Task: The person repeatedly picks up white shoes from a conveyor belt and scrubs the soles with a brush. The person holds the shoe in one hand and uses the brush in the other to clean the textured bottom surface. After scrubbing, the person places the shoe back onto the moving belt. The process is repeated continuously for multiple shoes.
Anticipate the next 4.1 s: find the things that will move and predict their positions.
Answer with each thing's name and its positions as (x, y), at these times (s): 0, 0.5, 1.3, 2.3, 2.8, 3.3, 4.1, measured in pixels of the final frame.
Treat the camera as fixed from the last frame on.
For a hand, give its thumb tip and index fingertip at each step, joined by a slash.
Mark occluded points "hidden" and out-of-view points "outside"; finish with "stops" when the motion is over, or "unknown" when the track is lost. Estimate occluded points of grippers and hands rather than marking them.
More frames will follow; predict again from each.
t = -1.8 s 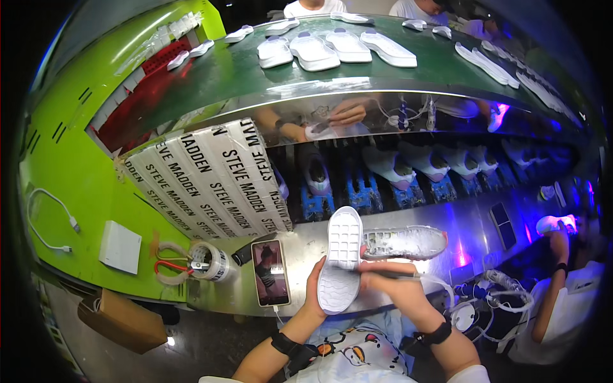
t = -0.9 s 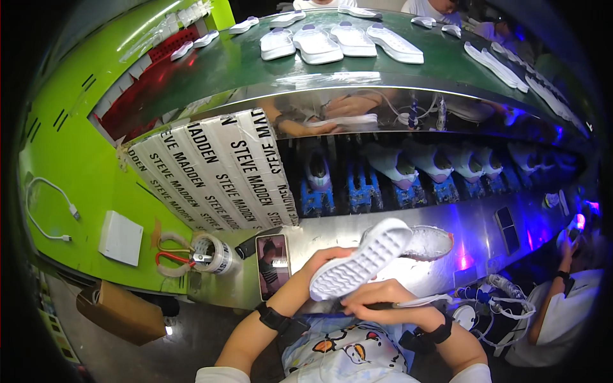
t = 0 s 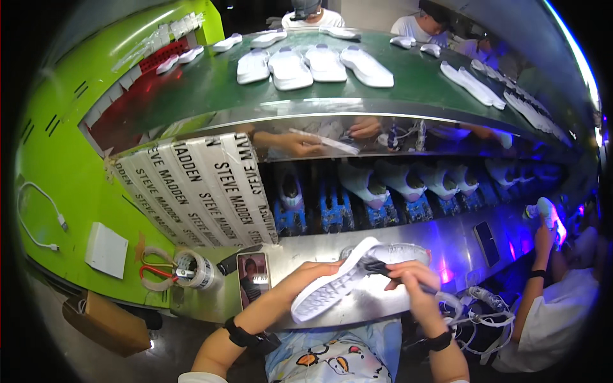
black brush with hose: (397, 275) (413, 278) (375, 293) (357, 324) (372, 274) (354, 305) (375, 321)
white shoe sole: (335, 281) (122, 106) stops
white shoe sole: (253, 66) (253, 58) (329, 284) (351, 308) (340, 279) (330, 265) (367, 287)
left hand: (336, 269)/(349, 269) (251, 53)/(234, 58) (303, 284)/(331, 281) (349, 293)/(358, 302) (322, 278)/(350, 270) (314, 258)/(347, 254) (367, 274)/(375, 283)
right hand: (405, 271)/(393, 276) (407, 287)/(411, 269) (358, 301)/(357, 289) (355, 328)/(341, 324) (369, 279)/(368, 267) (352, 303)/(343, 299) (368, 325)/(364, 323)

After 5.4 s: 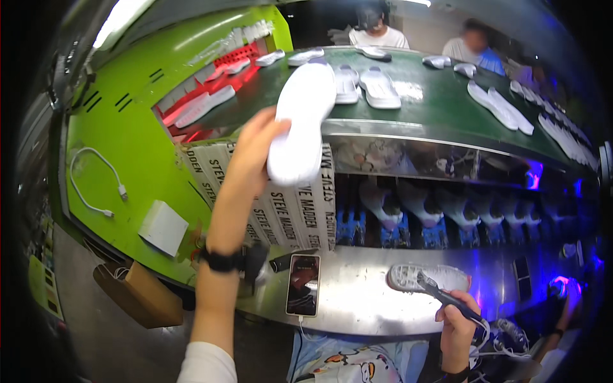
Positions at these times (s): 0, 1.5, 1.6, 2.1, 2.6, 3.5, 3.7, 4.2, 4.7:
black brush with hose: (447, 299) (424, 325) (414, 308) (383, 321) (398, 337) (481, 311) (473, 305) (465, 307) (438, 326)
white shoe sole: (302, 123) (380, 310) (389, 285) (378, 275) (399, 291) (310, 134) (227, 87) stops
white shoe sole: (346, 84) (346, 84) (346, 84) (346, 84) (346, 84) (346, 84) (346, 84) (343, 154) (405, 291)
left hand: (290, 123)/(293, 114) (373, 277)/(387, 297) (367, 273)/(391, 275) (361, 270)/(390, 266) (385, 280)/(405, 291) (309, 133)/(345, 128) (310, 66)/(317, 74) (312, 158)/(328, 156) (377, 283)/(403, 287)
right hand: (448, 310)/(451, 292) (416, 335)/(411, 322) (410, 316)/(410, 302) (377, 320)/(373, 311) (387, 338)/(383, 333) (505, 306)/(481, 316) (474, 304)/(471, 299) (462, 317)/(466, 299) (413, 321)/(416, 309)

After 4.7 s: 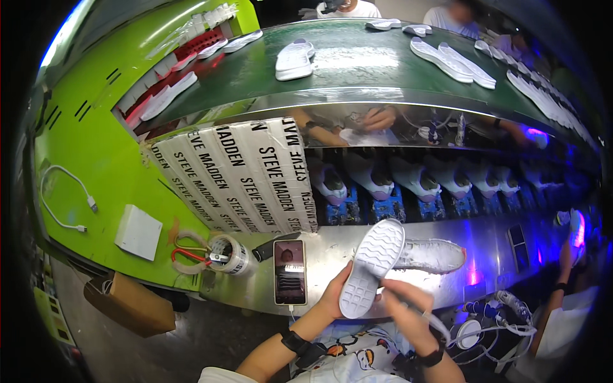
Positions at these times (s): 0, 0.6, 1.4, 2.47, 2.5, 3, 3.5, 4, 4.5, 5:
black brush with hose: (410, 302) (371, 317) (378, 302) (409, 311) (411, 312) (472, 287) (471, 276) (476, 268) (474, 258) (458, 291)
white shoe sole: (371, 268) (384, 287) (362, 259) (389, 287) (388, 286) (200, 83) (159, 97) (193, 74) (180, 79) (180, 79)
white shoe sole: (295, 59) (295, 59) (295, 59) (295, 59) (295, 59) (295, 59) (295, 59) (295, 59) (287, 45) (363, 236)
left hand: (345, 261)/(373, 263) (376, 269)/(388, 276) (349, 253)/(378, 245) (391, 275)/(400, 280) (395, 273)/(401, 280) (228, 107)/(259, 92) (206, 60)/(193, 64) (190, 87)/(173, 74) (295, 56)/(269, 54) (338, 241)/(365, 240)
right hand: (383, 298)/(385, 286) (372, 326)/(359, 319) (364, 307)/(362, 294) (408, 314)/(402, 315) (408, 314)/(402, 315) (496, 283)/(471, 283) (466, 286)/(468, 272) (476, 273)/(478, 258) (482, 266)/(483, 252) (461, 301)/(460, 282)

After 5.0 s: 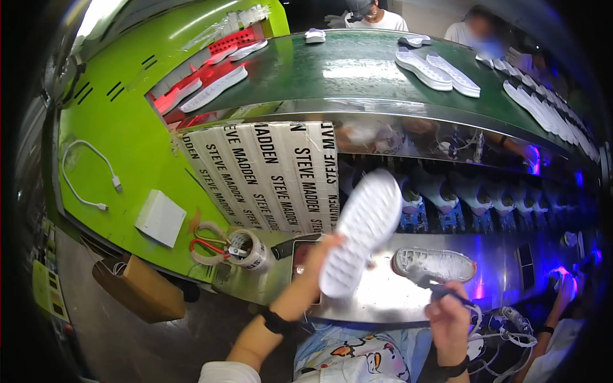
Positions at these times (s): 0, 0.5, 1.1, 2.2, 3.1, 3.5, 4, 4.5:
black brush with hose: (443, 291) (379, 314) (395, 320) (402, 316) (430, 305) (435, 317) (482, 289) (482, 289)
white shoe sole: (360, 233) (380, 273) (394, 304) (390, 260) (405, 283) (408, 262) (243, 70) (243, 70)
white shoe sole: (422, 69) (422, 69) (422, 69) (422, 69) (422, 69) (422, 69) (422, 69) (399, 62)
left hand: (339, 237)/(364, 239) (359, 265)/(386, 266) (400, 289)/(400, 303) (374, 251)/(403, 256) (411, 272)/(405, 283) (397, 242)/(420, 254) (378, 55)/(371, 63) (383, 56)/(380, 55)
right hand: (445, 301)/(446, 284) (378, 318)/(376, 306) (392, 330)/(383, 323) (389, 311)/(380, 314) (428, 309)/(422, 311) (444, 309)/(435, 307) (498, 285)/(483, 286) (482, 301)/(486, 285)

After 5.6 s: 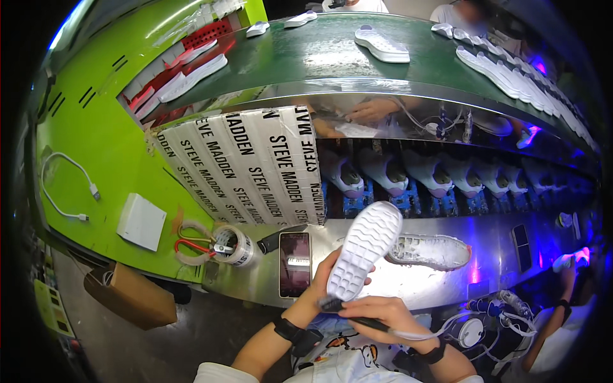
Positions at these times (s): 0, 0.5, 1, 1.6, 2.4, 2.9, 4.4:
black brush with hose: (357, 317) (392, 316) (366, 305) (387, 310) (424, 307) (476, 283) (406, 286)
white shoe sole: (364, 252) (359, 290) (366, 256) (378, 258) (394, 287) (241, 74) (194, 72)
white shoe sole: (382, 44) (382, 44) (382, 44) (382, 44) (382, 44) (382, 44) (381, 274)
left hand: (342, 249)/(368, 249) (364, 255)/(372, 275) (348, 255)/(379, 247) (359, 254)/(392, 258) (400, 274)/(399, 282) (268, 92)/(303, 81) (358, 264)/(381, 262)
right hand: (360, 319)/(352, 307) (391, 321)/(383, 310) (367, 301)/(367, 290) (381, 310)/(373, 311) (427, 302)/(419, 305) (495, 292)/(480, 283) (390, 304)/(390, 289)

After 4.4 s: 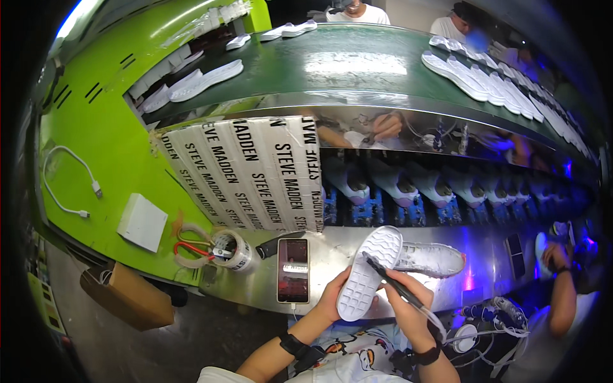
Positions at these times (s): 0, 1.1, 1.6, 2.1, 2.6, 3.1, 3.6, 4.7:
black brush with hose: (393, 282) (397, 304) (373, 322) (398, 326) (413, 322) (435, 291) (468, 295) (478, 294)
white shoe sole: (369, 273) (377, 267) (367, 258) (395, 276) (393, 294) (398, 280) (231, 63) (231, 63)
white shoe sole: (454, 77) (454, 77) (454, 77) (454, 77) (454, 77) (454, 77) (454, 77) (394, 174)
left hand: (346, 266)/(368, 264) (360, 260)/(386, 256) (352, 253)/(383, 251) (381, 264)/(399, 274) (402, 281)/(401, 288) (390, 266)/(406, 273) (330, 60)/(346, 60) (354, 178)/(388, 164)
right hand: (378, 299)/(379, 285) (396, 306)/(394, 291) (374, 311)/(368, 303) (387, 326)/(384, 319) (404, 323)/(400, 321) (434, 294)/(431, 291) (497, 287)/(472, 294) (468, 303)/(471, 286)

